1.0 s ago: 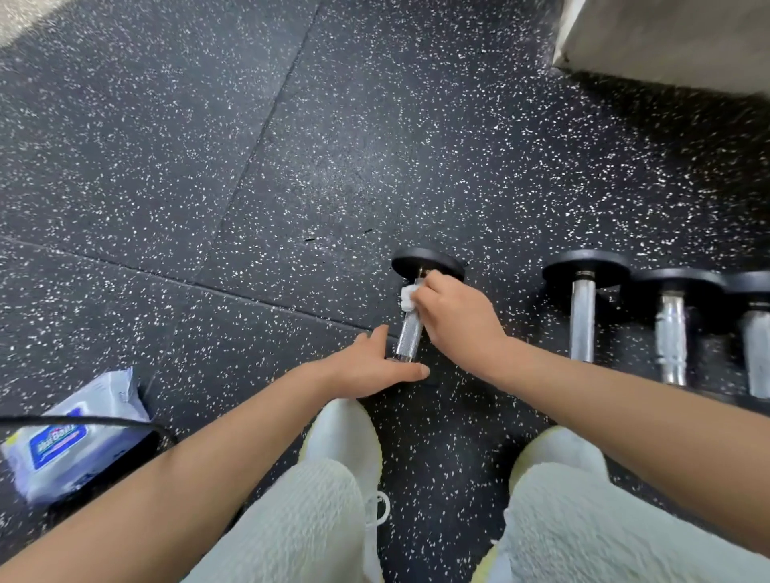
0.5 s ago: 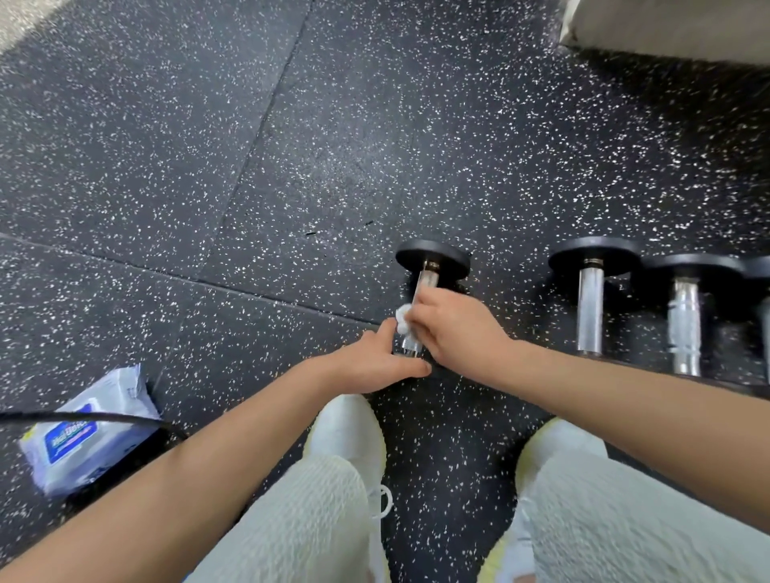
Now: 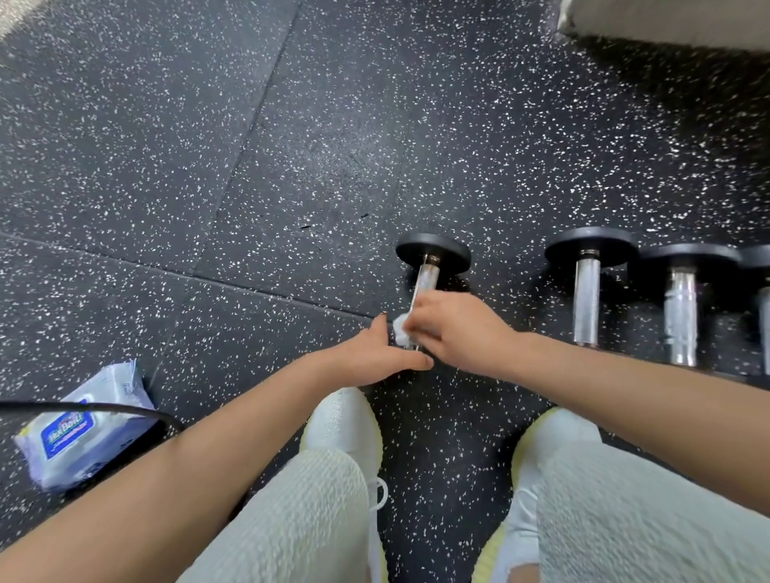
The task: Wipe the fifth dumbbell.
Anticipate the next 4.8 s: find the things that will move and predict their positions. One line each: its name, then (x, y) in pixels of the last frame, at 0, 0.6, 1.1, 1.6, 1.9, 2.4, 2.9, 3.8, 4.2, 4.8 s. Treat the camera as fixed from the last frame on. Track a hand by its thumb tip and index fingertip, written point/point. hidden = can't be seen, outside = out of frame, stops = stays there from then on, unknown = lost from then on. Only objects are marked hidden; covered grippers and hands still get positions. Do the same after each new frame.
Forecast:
small black dumbbell with chrome handle: (422, 296) (434, 297) (438, 300) (445, 302) (451, 309) (453, 313) (460, 315) (478, 320) (491, 321) (501, 320)
white wet wipe: (402, 328) (415, 340) (420, 337) (428, 335) (436, 318) (447, 296) (459, 285) (475, 304) (482, 328) (491, 355)
left hand: (432, 365)/(391, 322) (443, 373)/(405, 365) (455, 371)/(405, 353) (457, 370)/(410, 340) (471, 373)/(410, 333) (466, 374)/(423, 332) (486, 378)/(426, 335) (450, 379)/(450, 358) (465, 379)/(460, 356) (481, 382)/(471, 369)
right hand: (412, 336)/(411, 338) (426, 347)/(420, 346) (431, 343)/(427, 343) (440, 343)/(435, 343) (445, 325)/(442, 326) (456, 307)/(460, 308) (488, 314)/(477, 297) (484, 310)/(483, 313) (490, 337)/(487, 333) (493, 349)/(491, 353)

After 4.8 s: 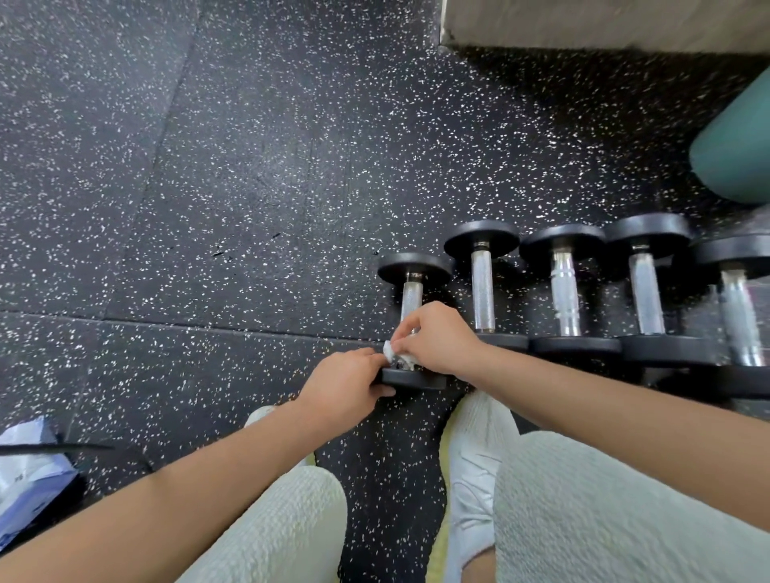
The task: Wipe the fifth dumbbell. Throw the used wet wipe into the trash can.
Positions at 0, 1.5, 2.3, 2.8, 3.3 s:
small black dumbbell with chrome handle: (410, 319) (406, 290) hidden hidden hidden
white wet wipe: (395, 355) (397, 260) hidden hidden outside
left hand: (393, 381)/(384, 370) (381, 340)/(380, 330) unknown
right hand: (397, 349)/(394, 353) (432, 283)/(419, 274) unknown

